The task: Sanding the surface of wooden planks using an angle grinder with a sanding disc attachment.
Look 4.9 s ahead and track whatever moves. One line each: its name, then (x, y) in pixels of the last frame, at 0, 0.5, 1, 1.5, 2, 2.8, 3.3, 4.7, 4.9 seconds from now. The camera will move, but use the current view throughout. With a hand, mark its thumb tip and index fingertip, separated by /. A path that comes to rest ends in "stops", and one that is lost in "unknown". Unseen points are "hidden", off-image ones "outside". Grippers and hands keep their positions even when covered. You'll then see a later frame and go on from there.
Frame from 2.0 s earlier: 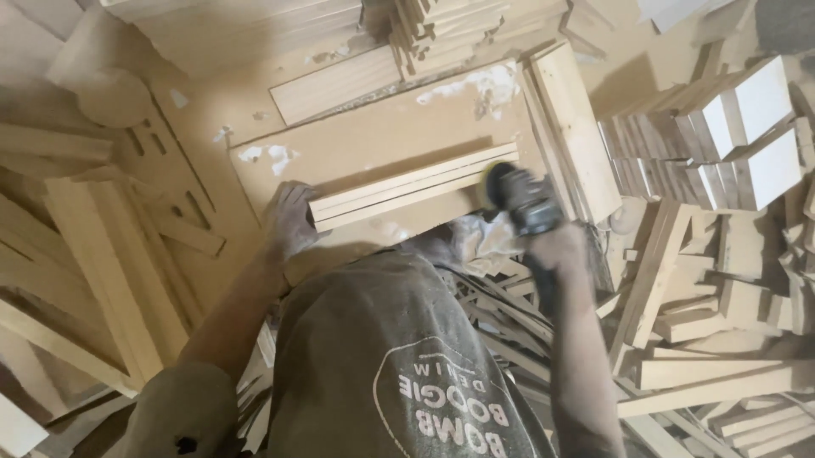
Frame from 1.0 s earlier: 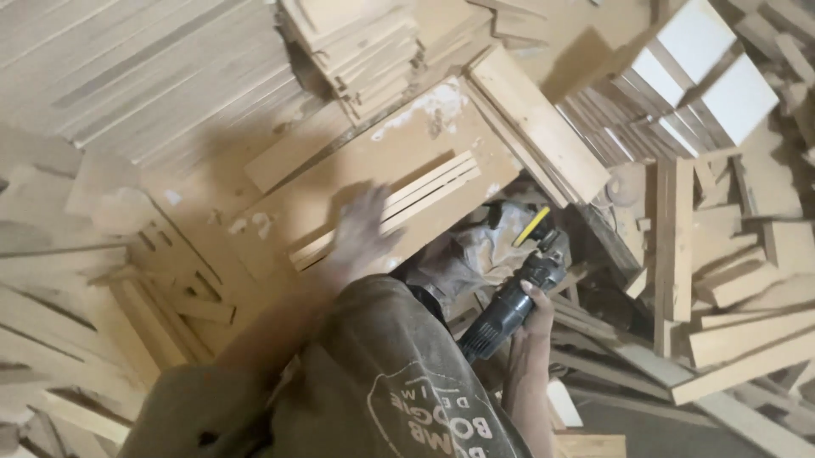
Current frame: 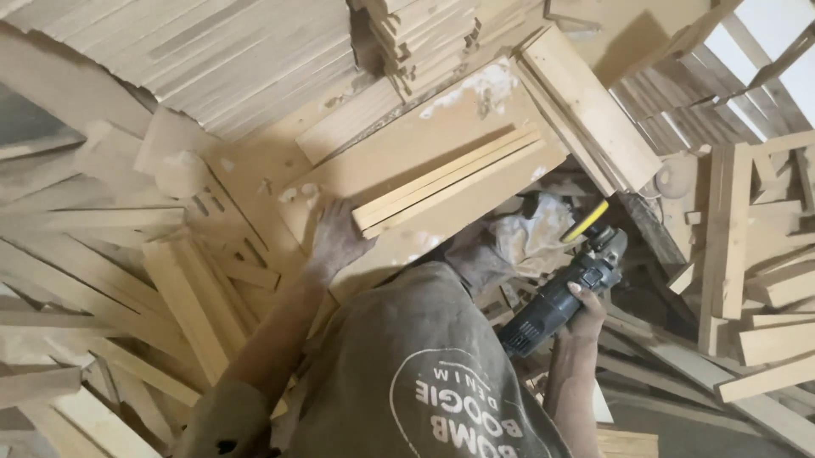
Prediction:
angle grinder with yellow sanding disc: (588, 271) (481, 215) (415, 222) (440, 241) (440, 222) (533, 164) (564, 165) (551, 155) (579, 142)
left hand: (370, 232)/(362, 206) (382, 244)/(358, 216) (371, 243)/(356, 219) (366, 239)/(356, 217) (359, 239)/(354, 217) (359, 240)/(356, 216) (365, 240)/(357, 216) (360, 237)/(355, 213) (375, 241)/(354, 214)
right hand: (569, 282)/(572, 264) (484, 249)/(495, 224) (424, 257)/(439, 228) (455, 269)/(463, 240) (462, 246)/(468, 222) (521, 200)/(539, 183) (549, 206)/(571, 193) (541, 193)/(560, 178) (564, 176)/(582, 166)

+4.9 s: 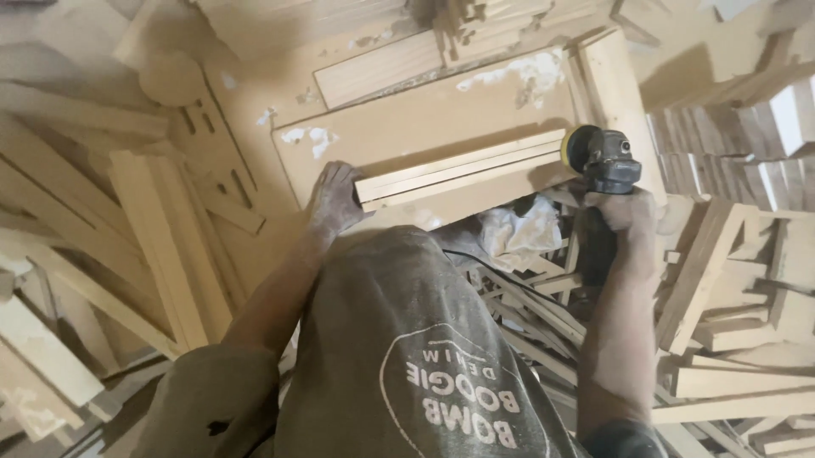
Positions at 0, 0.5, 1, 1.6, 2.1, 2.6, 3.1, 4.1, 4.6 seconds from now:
angle grinder with yellow sanding disc: (611, 172) (577, 260) (581, 259) (469, 193) (465, 175) (546, 159) (577, 162) (551, 244) (583, 283)
bundle of pale wooden planks: (462, 169) (461, 169) (435, 143) (436, 136) (435, 130) (437, 135) (436, 132) (455, 128) (455, 128)
pale wooden plank: hidden hidden (439, 153) (439, 148) (440, 147) (441, 151) (440, 148) (448, 147) (515, 119)
left hand: (376, 213)/(360, 181) (412, 200)/(413, 162) (390, 158)/(375, 140) (378, 161)/(370, 147) (380, 161)/(371, 147) (380, 162)/(371, 149) (378, 159)/(369, 145) (460, 166)/(446, 121) (511, 127)/(484, 122)
right hand: (587, 201)/(605, 195) (561, 261)/(559, 255) (562, 258)/(567, 249) (465, 230)/(490, 202) (459, 208)/(475, 181) (533, 188)/(543, 179) (530, 226)/(541, 203) (535, 252)/(536, 242) (561, 284)/(567, 274)

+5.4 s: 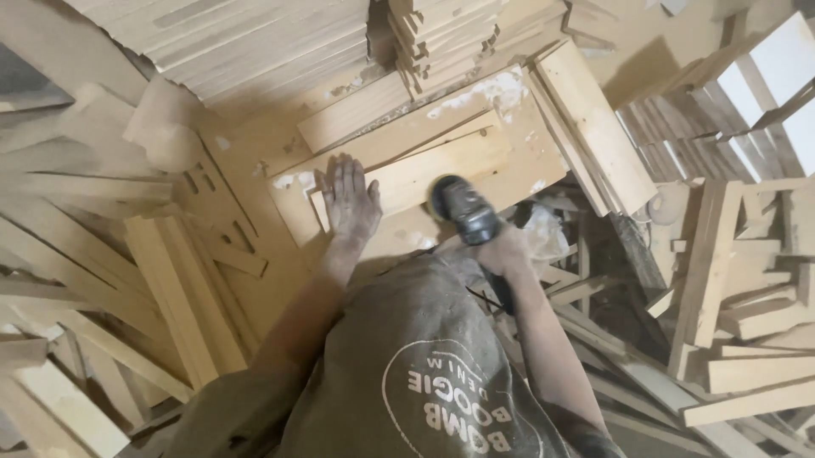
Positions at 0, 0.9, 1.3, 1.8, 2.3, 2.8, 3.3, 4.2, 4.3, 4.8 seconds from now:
angle grinder with yellow sanding disc: (472, 219) (541, 163) (482, 195) (560, 204) (550, 252) (537, 222) (456, 203) (512, 189) (465, 197) (547, 197)
left hand: (376, 183)/(359, 164) (379, 179)/(359, 162) (378, 178)/(357, 160) (382, 183)/(358, 158) (388, 188)/(387, 175) (382, 181)/(363, 167) (365, 187)/(354, 173) (364, 191)/(355, 171) stops
right hand: (459, 252)/(477, 231) (520, 200)/(536, 192) (476, 226)/(490, 213) (542, 225)/(553, 222) (524, 269)/(532, 263) (515, 247)/(536, 236) (461, 233)/(476, 213) (506, 219)/(521, 205) (469, 222)/(484, 204) (516, 196)/(532, 184)

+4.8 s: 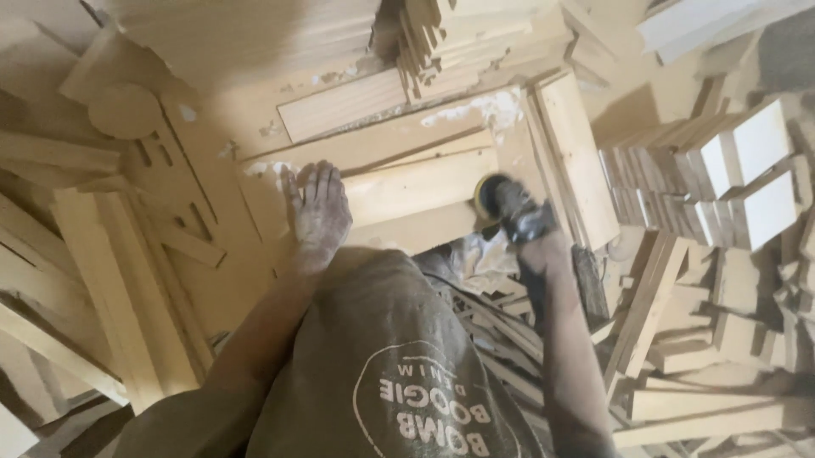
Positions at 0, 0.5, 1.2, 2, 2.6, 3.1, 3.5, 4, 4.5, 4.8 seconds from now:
angle grinder with yellow sanding disc: (527, 220) (435, 237) (525, 273) (539, 295) (451, 232) (457, 208) (517, 211) (514, 217) (547, 218) (537, 267)
left hand: (344, 190)/(337, 167) (341, 187)/(334, 164) (415, 197)/(398, 156) (398, 196)/(403, 205) (361, 200)/(339, 173) (361, 201)/(338, 173) (363, 198)/(341, 171) (363, 199)/(341, 172) (362, 201)/(340, 172) (395, 236)/(384, 183)
right hand: (498, 214)/(515, 204) (454, 252)/(460, 250) (509, 277)/(514, 268) (519, 298)/(525, 288) (443, 264)/(462, 243) (456, 226)/(478, 213) (484, 249)/(494, 233) (470, 253)/(495, 229) (518, 241)/(538, 230) (514, 276)/(520, 268)

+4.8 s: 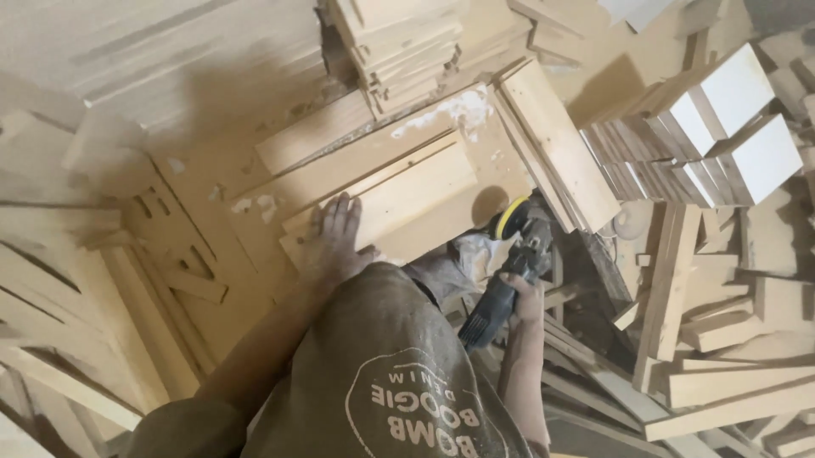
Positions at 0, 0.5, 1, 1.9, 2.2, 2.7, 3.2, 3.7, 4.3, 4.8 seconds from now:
angle grinder with yellow sanding disc: (525, 261) (566, 324) (527, 306) (461, 187) (413, 201) (472, 196) (515, 179) (419, 233) (515, 217) (527, 276)
pale wooden plank: (385, 207) (522, 174) (572, 150) stops
pale wooden plank: (374, 183) (374, 183) (384, 193) (386, 200) (385, 200) (392, 201) (387, 200) (384, 198) (381, 192) (394, 192)
left hand: (374, 250)/(354, 201) (489, 188)/(534, 156) (383, 215)/(358, 182) (328, 216)/(311, 202) (328, 215)/(312, 202) (334, 216)/(318, 204) (327, 216)/(310, 201) (323, 216)/(306, 199) (333, 210)/(308, 188) (406, 211)/(382, 179)
right hand: (501, 273)/(510, 264) (541, 327)/(552, 315) (502, 318)/(511, 309) (455, 217)/(469, 200) (413, 235)/(426, 213) (466, 236)/(486, 215) (490, 203)/(505, 186) (428, 251)/(435, 238) (495, 237)/(504, 220) (505, 284)/(513, 275)

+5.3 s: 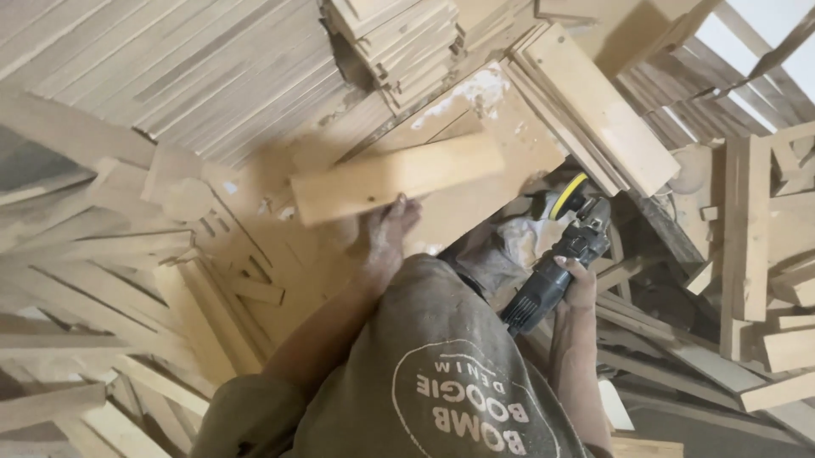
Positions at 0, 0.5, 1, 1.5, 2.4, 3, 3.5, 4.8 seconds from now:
angle grinder with yellow sanding disc: (577, 247) (499, 219) (522, 154) (515, 141) (551, 206) (557, 227) (507, 192) (458, 212)
pale wooden plank: (399, 177) (409, 190) (408, 191) (404, 189) (403, 190) (413, 187) (405, 190) (403, 189)
left hand: (405, 191)/(400, 191) (367, 206)/(351, 192) (363, 203)/(340, 193) (362, 202)/(339, 192) (396, 221)/(371, 187) (392, 187)/(388, 179) (366, 200)/(346, 190) (357, 200)/(346, 189)
right hand: (552, 257)/(559, 246) (478, 251)/(508, 233) (508, 190)/(525, 185) (468, 202)/(488, 182) (527, 218)/(538, 213) (532, 244)/(542, 231) (500, 224)/(520, 205) (465, 226)/(477, 218)

